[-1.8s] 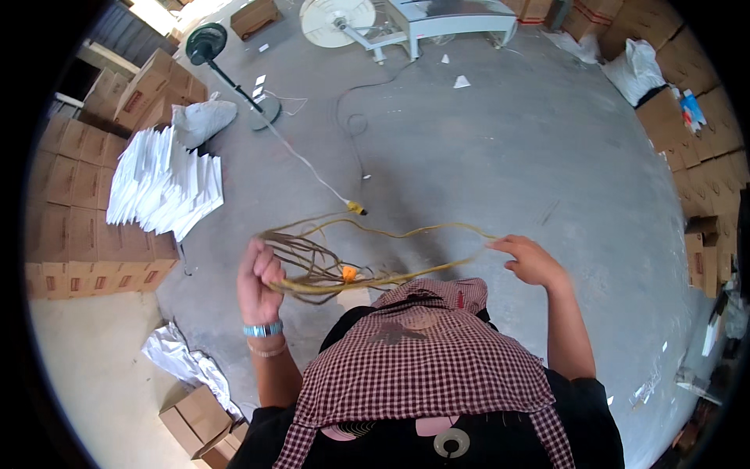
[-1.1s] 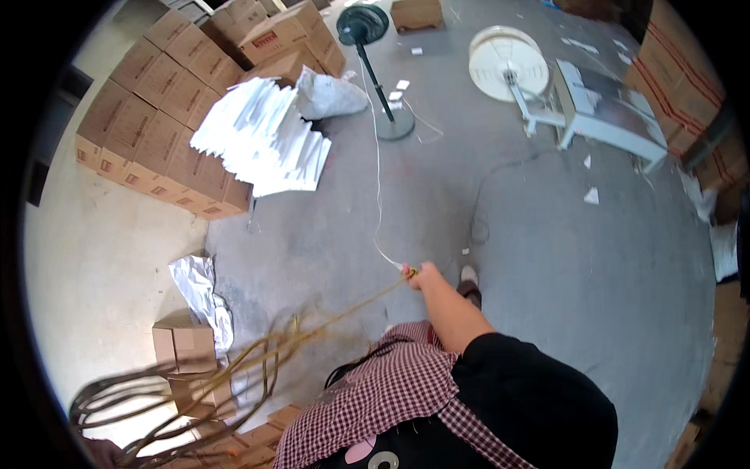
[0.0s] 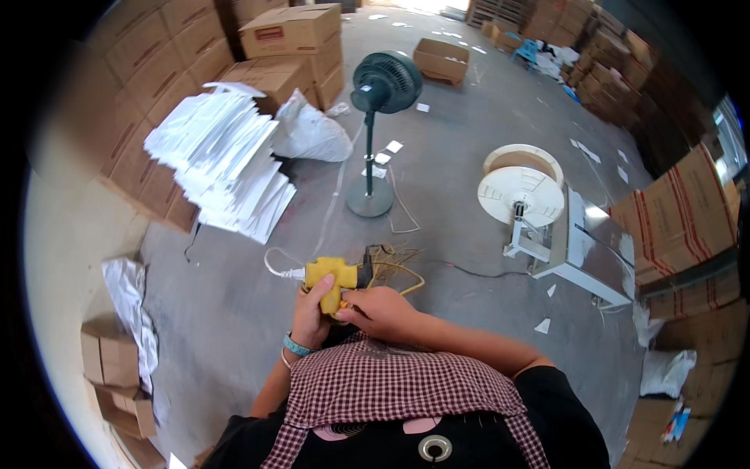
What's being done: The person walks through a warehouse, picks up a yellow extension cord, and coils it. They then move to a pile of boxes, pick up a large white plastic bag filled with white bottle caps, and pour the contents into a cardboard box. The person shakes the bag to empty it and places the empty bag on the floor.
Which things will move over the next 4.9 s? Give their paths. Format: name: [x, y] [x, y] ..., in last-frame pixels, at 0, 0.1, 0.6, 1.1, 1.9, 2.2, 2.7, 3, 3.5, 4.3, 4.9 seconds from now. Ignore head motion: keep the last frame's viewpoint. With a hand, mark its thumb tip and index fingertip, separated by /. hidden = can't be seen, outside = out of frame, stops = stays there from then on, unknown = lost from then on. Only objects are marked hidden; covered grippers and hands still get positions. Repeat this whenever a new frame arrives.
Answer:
yellow extension cord: [352, 277] [360, 261] [389, 230] [412, 217] [467, 197] [504, 188] [554, 175] [554, 209] [500, 232] [378, 193] [329, 133]
black power cord: [451, 266] [451, 266] [484, 229] [544, 246] [620, 235] [609, 211] [607, 209] [607, 209] [607, 209] hidden hidden
white fan power cord: [322, 229] [322, 229] [322, 229] [322, 229] [322, 229] [322, 229] [322, 229] [531, 145] [523, 63] [343, 130] [367, 95]
left hand: [325, 276]/[330, 266] [334, 256]/[341, 246] [382, 224]/[382, 210] [388, 183]/[392, 183] [451, 169]/[451, 171] [493, 164]/[489, 167] [558, 172]/[544, 171] [562, 202]/[544, 199] [517, 239]/[502, 238] [384, 194]/[377, 199] [315, 126]/[316, 135]
right hand: [342, 312]/[352, 301] [365, 270]/[367, 278] [424, 228]/[425, 227] [617, 229]/[613, 232] [674, 207]/[671, 218] [649, 200]/[645, 209] [587, 186]/[583, 186] [547, 174]/[540, 175] [550, 47]/[539, 59] [342, 69]/[339, 72] [407, 154]/[412, 148]

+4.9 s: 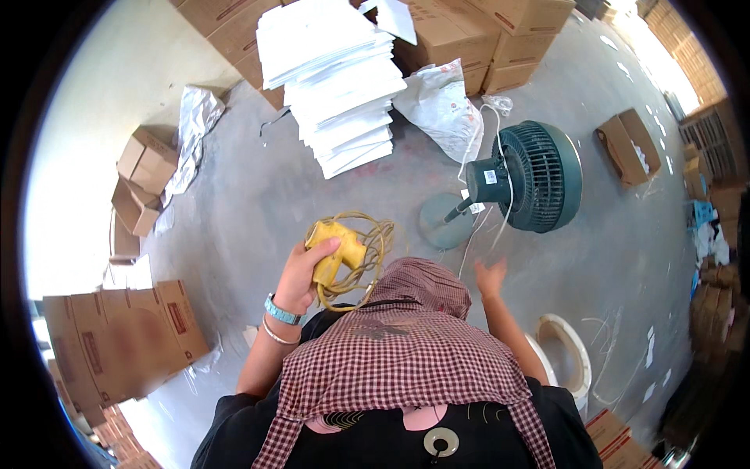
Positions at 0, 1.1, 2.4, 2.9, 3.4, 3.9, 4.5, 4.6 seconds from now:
yellow extension cord: [348, 258] [219, 221] [185, 281] [208, 223] [239, 210] [366, 187] [480, 127] [477, 126]
left hand: [331, 243]/[339, 239] [166, 192]/[185, 188] [70, 326]/[99, 312] [62, 140]/[80, 156] [131, 145]/[141, 152] [272, 180]/[280, 183] [411, 87]/[418, 94] [424, 96]/[429, 102]
right hand: [480, 260]/[492, 257] [426, 250]/[427, 247] [304, 249]/[309, 224] [306, 270]/[292, 289] [326, 277]/[326, 280] [395, 224]/[408, 230] [498, 164]/[525, 151] [497, 168]/[523, 147]

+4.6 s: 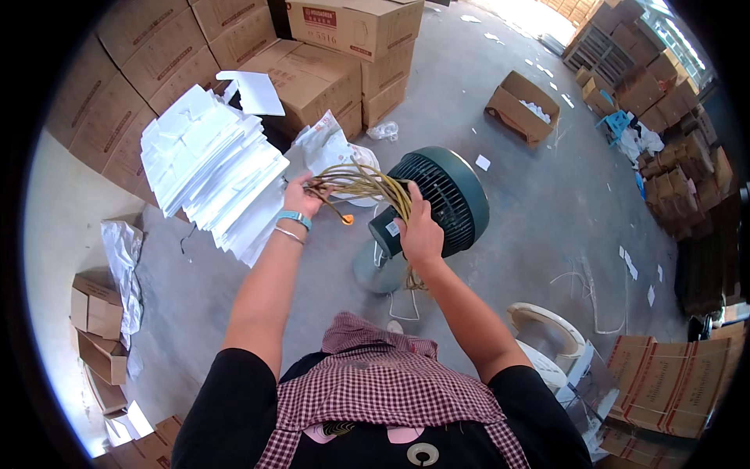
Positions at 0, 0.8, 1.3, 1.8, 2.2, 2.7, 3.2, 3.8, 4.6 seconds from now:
yellow extension cord: [369, 188] [390, 221] [402, 220] [416, 227] [417, 232] [441, 251] [441, 251] hidden hidden
left hand: [313, 174]/[320, 177] [374, 220]/[376, 218] [363, 195]/[372, 185] [395, 190]/[399, 178] [397, 203]/[393, 200] [369, 147]/[398, 143] [594, 220]/[610, 243] [636, 197]/[646, 186] [529, 104]/[516, 98]
right hand: [403, 222]/[420, 191] [423, 221]/[420, 197] [360, 250]/[357, 247] [459, 248]/[464, 251] [442, 261]/[443, 256] [554, 330]/[537, 297] [642, 307]/[628, 276] [643, 189]/[624, 167] [656, 139]/[653, 138]

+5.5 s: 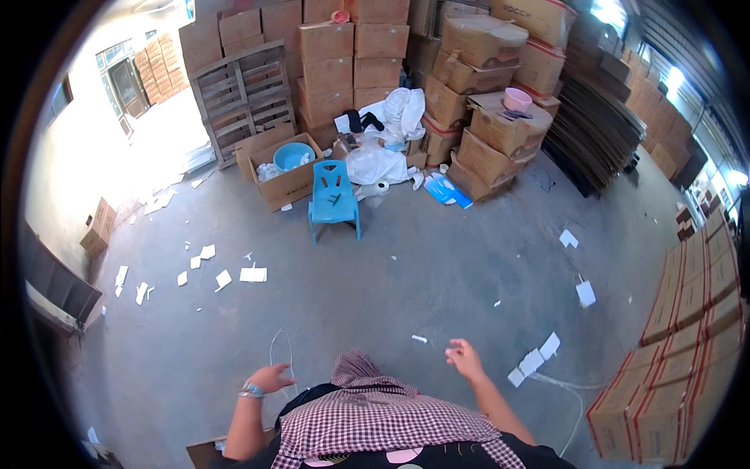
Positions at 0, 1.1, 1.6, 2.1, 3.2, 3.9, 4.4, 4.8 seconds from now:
bundle of translucent white rings: hidden hidden [369, 168] [367, 170] [372, 150] [323, 163] stops
left hand: [293, 381]/[286, 365] [320, 189]/[316, 196] [337, 148]/[332, 157] [347, 152]/[344, 161] [378, 145]/[378, 147] [328, 163]/[327, 162] stops
right hand: [446, 353]/[450, 344] [378, 179]/[381, 180] [367, 168]/[370, 169] [366, 171]/[368, 171] [363, 165]/[361, 166] [341, 187]/[337, 187] [336, 189]/[326, 187] [332, 197]/[323, 191]

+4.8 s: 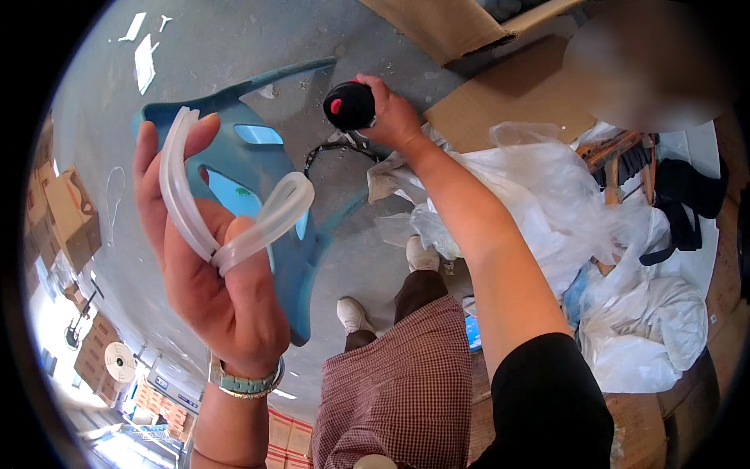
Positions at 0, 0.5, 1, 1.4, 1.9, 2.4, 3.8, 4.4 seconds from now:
bundle of translucent white rings: [229, 205] [220, 215] [124, 305] [324, 324] [331, 319] [329, 292] [377, 283] [362, 302]
black bottle with red band: [352, 106] [346, 90] stops
translucent white ring: hidden [363, 125] [371, 213] [338, 344] hidden hidden hidden hidden
clear plastic bag: [562, 182] [562, 182] [562, 182] [562, 182] [562, 182] [562, 182] [562, 182] [643, 191]
left hand: [244, 231]/[239, 203] [231, 237]/[234, 214] [132, 325]/[134, 257] [320, 332]/[319, 321] [337, 322]/[332, 317] [341, 293]/[337, 293] [380, 288]/[386, 281] [370, 308]/[372, 301]
right hand: [356, 122]/[366, 78] [374, 137]/[377, 131] [367, 230]/[373, 218] [351, 363]/[346, 362] [392, 194]/[398, 188] [372, 252]/[374, 247] [424, 263]/[428, 250] [628, 208]/[645, 214]

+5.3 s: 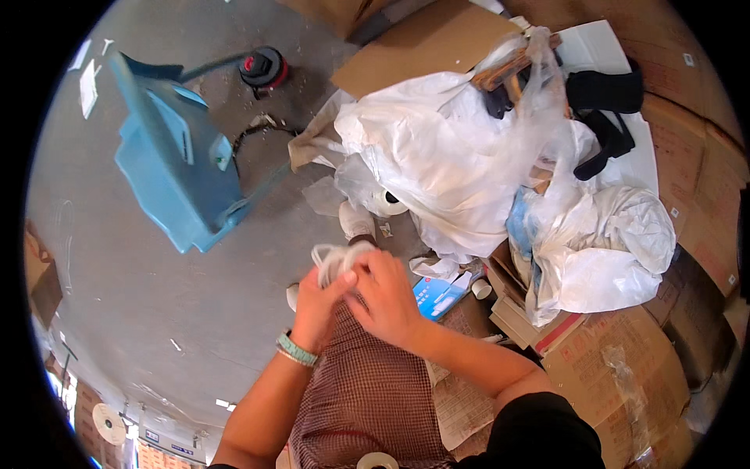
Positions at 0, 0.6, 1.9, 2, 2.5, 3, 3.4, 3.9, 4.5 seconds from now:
bundle of translucent white rings: [340, 261] outside hidden hidden hidden hidden hidden hidden hidden
left hand: [349, 272]/[350, 259] outside unknown
right hand: [353, 299]/[353, 277] outside unknown

